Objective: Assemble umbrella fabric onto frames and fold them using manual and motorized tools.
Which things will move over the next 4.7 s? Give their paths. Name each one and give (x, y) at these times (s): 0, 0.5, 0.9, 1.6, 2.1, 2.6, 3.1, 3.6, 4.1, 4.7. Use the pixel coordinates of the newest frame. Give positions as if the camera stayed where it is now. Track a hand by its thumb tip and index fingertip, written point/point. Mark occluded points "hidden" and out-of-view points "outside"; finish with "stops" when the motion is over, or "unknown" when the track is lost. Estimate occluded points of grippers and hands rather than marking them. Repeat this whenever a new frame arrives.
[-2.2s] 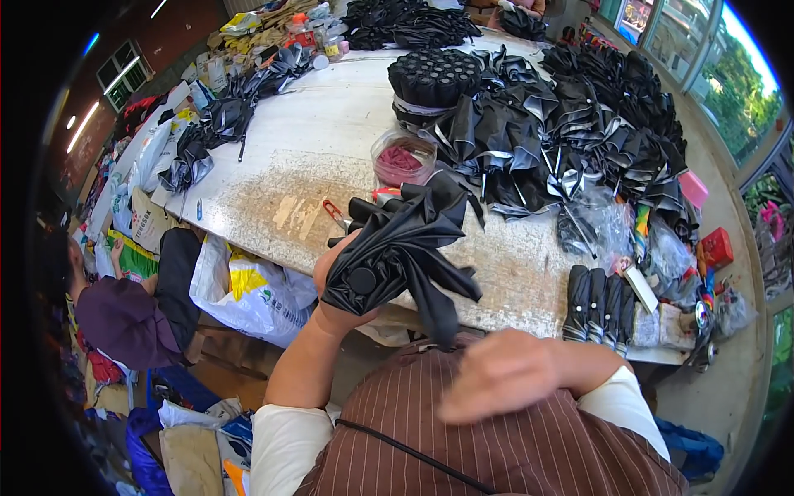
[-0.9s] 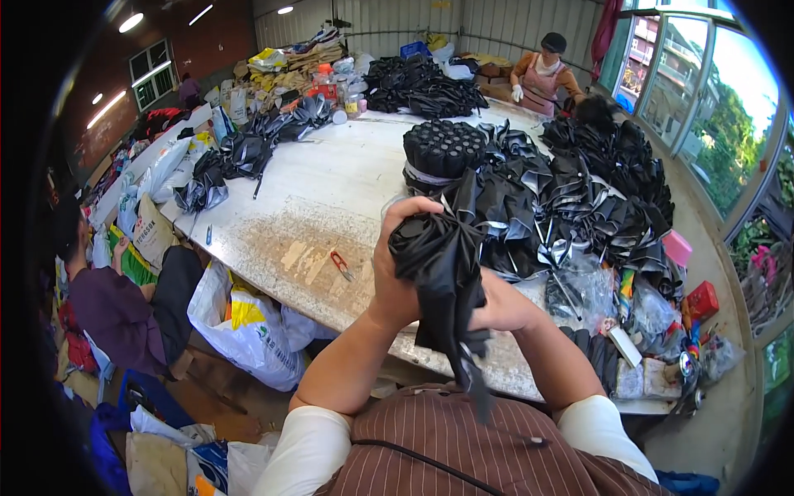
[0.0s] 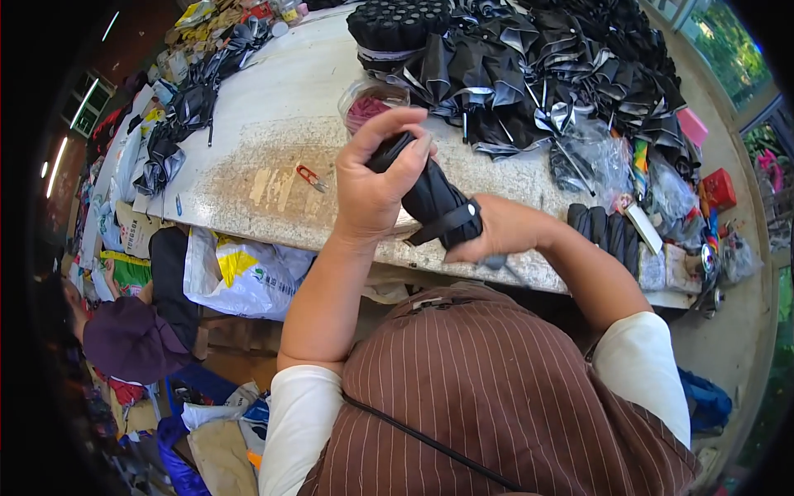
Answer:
black folding umbrella with silver lining: (428, 196) (446, 202) (475, 172) (454, 219) (438, 230) (481, 217) (526, 231) (562, 225) (564, 208) (564, 208)
black folding umbrella with silver lining: (462, 77) (462, 77) (462, 77) (462, 77) (462, 77) (462, 77) (462, 77) (462, 77) (463, 74) (422, 77)
left hand: (434, 164)/(408, 102) (436, 191)/(425, 168) (454, 150)/(443, 136) (434, 174)/(441, 182) (405, 196)/(409, 202) (452, 180)/(449, 183) (529, 246)/(531, 212) (485, 166)/(483, 154) (442, 183)/(450, 181) (316, 162)/(330, 139)
right hand: (468, 282)/(456, 259) (494, 238)/(488, 212) (450, 243)/(446, 258) (480, 215)/(476, 207) (448, 261)/(446, 241) (479, 264)/(477, 238) (512, 261)/(530, 205) (547, 261)/(566, 224) (465, 144)/(464, 137) (457, 142)/(435, 154)

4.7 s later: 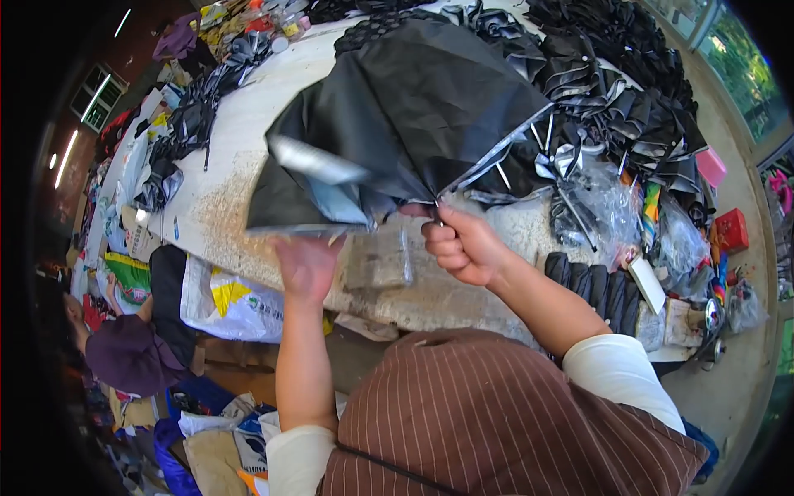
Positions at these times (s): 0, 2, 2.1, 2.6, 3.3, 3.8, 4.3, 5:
black folding umbrella with silver lining: (397, 130) (512, 285) (526, 269) (558, 252) (476, 325) (461, 281) (470, 305) (434, 335)
left hand: (287, 226)/(303, 195) (422, 376)/(420, 362) (348, 314)/(350, 318) (396, 392)/(411, 394) (450, 338)/(440, 281) (445, 438)/(500, 399) (274, 279)/(357, 236) (421, 270)/(417, 228)
right hand: (440, 203)/(415, 217) (507, 308)/(514, 283) (538, 290)/(540, 270) (546, 278)/(553, 244) (496, 304)/(496, 261) (516, 306)/(512, 267) (515, 287)/(508, 255) (514, 294)/(469, 278)

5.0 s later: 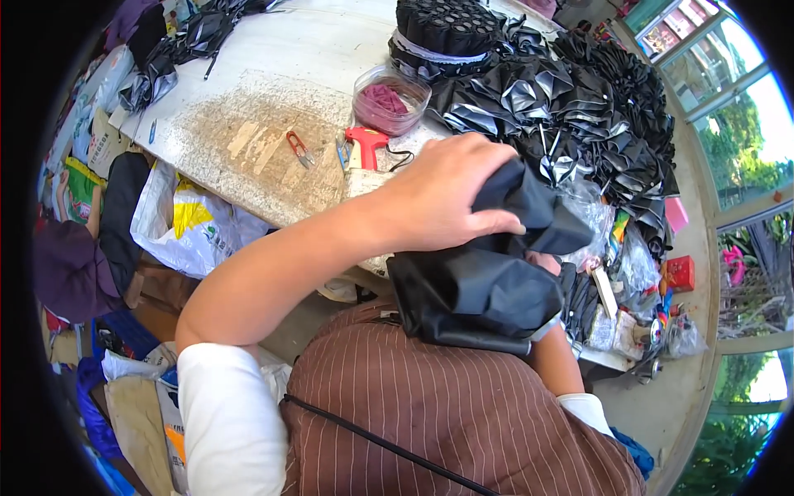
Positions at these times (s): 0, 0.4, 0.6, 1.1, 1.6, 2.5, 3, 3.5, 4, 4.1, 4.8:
black folding umbrella with silver lining: (490, 258) (523, 250) (504, 218) (494, 285) (522, 267) (544, 275) (545, 272) (554, 264) (552, 315) (555, 318) (554, 219)
left hand: (506, 190)/(515, 156) (547, 211)/(561, 169) (550, 318)/(565, 303) (524, 258)/(573, 216) (492, 132)/(496, 105) (516, 281)/(522, 251) (468, 214)/(464, 214) (497, 195)/(492, 189) (523, 313)/(542, 294) (522, 320)/(542, 303) (444, 308)/(439, 300)
right hand: (541, 247)/(496, 230) (538, 227)/(510, 211) (540, 264)/(517, 245) (525, 247)/(511, 234) (574, 199)/(500, 158) (552, 290)/(527, 275) (535, 257)/(518, 278) (569, 241)/(557, 245) (567, 304)/(568, 291) (565, 308)/(567, 294) (560, 256)/(571, 233)

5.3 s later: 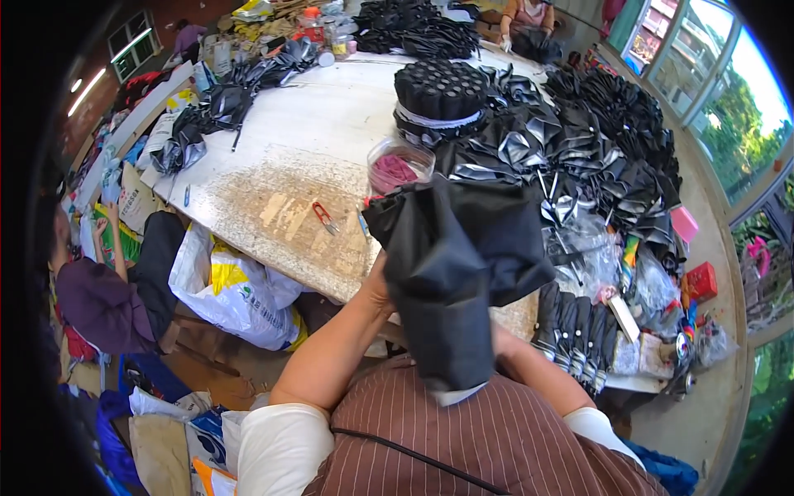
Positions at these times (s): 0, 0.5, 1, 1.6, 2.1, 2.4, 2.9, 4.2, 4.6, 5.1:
black folding umbrella with silver lining: (453, 267) (451, 242) (446, 267) (488, 354) (493, 309) (471, 256) (460, 275) (437, 304) (444, 322) (451, 328)
left hand: (417, 240)/(429, 222) (411, 233)/(413, 196) (439, 284)/(426, 221) (441, 358)/(466, 321) (506, 335)/(536, 245) (486, 261)/(486, 193) (475, 228)/(467, 190) (438, 303)/(437, 270) (435, 326)/(435, 296) (442, 334)/(452, 306)
right hand: (452, 331)/(442, 312) (472, 306)/(469, 317) (502, 297)/(496, 290) (549, 308)/(523, 236) (455, 311)/(440, 252) (480, 318)/(446, 274) (470, 347)/(446, 309) (472, 288)/(482, 285) (570, 228)/(562, 237) (496, 316)/(492, 305)

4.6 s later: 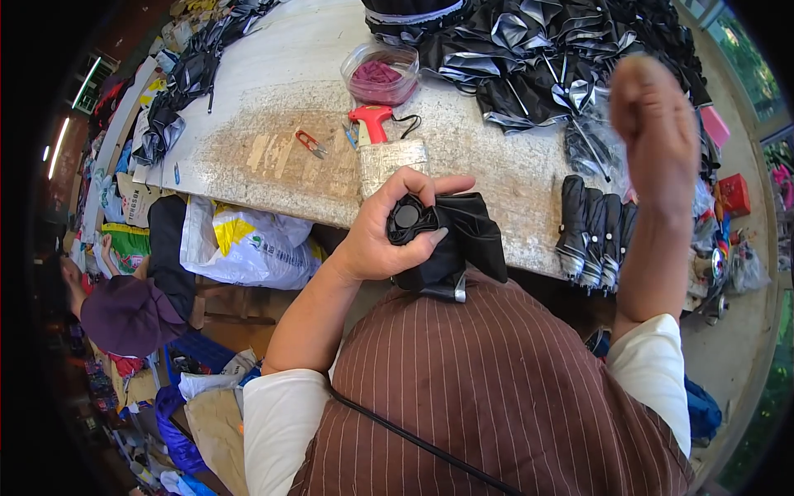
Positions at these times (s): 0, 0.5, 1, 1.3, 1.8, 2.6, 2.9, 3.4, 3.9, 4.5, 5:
black folding umbrella with silver lining: (440, 238) (448, 245) (458, 253) (459, 259) (452, 226) (485, 211) (491, 197) (451, 172) (442, 192) (433, 202) (443, 190)
left hand: (430, 244)/(423, 207) (438, 254)/(441, 219) (438, 274)/(445, 245) (439, 284)/(443, 254) (444, 217)/(439, 171) (507, 133)/(517, 19) (491, 98)/(481, 8) (446, 140)/(450, 122) (444, 181)/(451, 152) (426, 197)/(443, 136) (444, 207)/(432, 122)
right hand: (588, 105)/(578, 118) (506, 224)/(498, 211) (505, 242)/(514, 224) (517, 239)/(531, 216) (523, 162)/(515, 143) (492, 295)/(448, 252) (473, 251)/(461, 210) (466, 230)/(470, 200) (530, 225)/(522, 246) (558, 188)/(548, 157) (487, 182)/(507, 165)

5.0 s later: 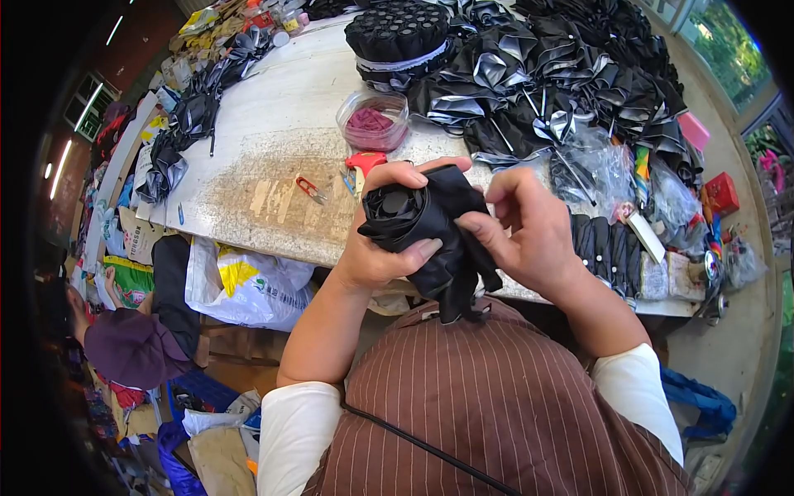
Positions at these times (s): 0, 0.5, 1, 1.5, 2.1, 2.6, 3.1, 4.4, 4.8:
black folding umbrella with silver lining: (432, 236) (454, 255) (422, 274) (440, 198) (451, 217) (430, 221) (470, 224) (445, 249) (441, 252)
left hand: (434, 251)/(417, 177) (435, 267)/(422, 201) (432, 231)/(382, 132) (428, 167)/(395, 112) (451, 201)/(441, 167) (394, 203)/(406, 166) (377, 166)/(434, 168) (429, 206)/(434, 215) (423, 206)/(428, 214)
right hand: (471, 225)/(487, 208) (453, 195)/(474, 194) (454, 331)/(436, 291) (469, 253)/(472, 226) (508, 257)/(503, 231) (500, 249)/(502, 252) (456, 237)/(453, 240) (475, 265)/(465, 251) (469, 281)/(457, 260)

